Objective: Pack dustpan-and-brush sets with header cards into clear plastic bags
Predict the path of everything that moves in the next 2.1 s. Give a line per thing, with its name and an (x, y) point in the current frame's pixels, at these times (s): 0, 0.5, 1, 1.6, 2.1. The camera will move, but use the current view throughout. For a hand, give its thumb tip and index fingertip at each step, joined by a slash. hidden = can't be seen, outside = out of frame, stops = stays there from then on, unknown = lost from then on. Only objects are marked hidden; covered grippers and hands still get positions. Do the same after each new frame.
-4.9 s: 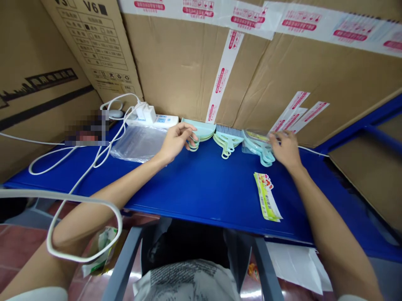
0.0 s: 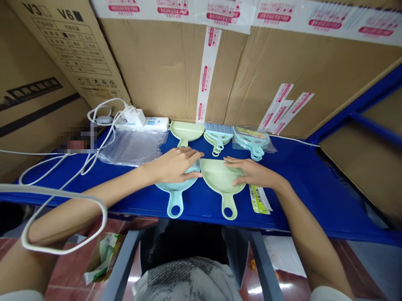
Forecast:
left hand: (202, 174)/(202, 158) (203, 183)/(210, 161) (185, 145)/(186, 147) (196, 181)/(206, 167) (202, 181)/(208, 173)
right hand: (231, 185)/(221, 163) (234, 182)/(224, 163) (264, 171)/(265, 167) (255, 173)/(263, 160) (255, 190)/(261, 172)

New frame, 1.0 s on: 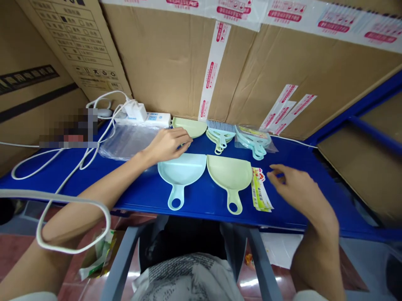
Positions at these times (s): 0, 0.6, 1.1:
left hand: (190, 142)/(191, 144) (200, 179)/(211, 164) (205, 178)/(212, 171)
right hand: (267, 170)/(268, 167) (258, 172)/(266, 159) (258, 189)/(263, 171)

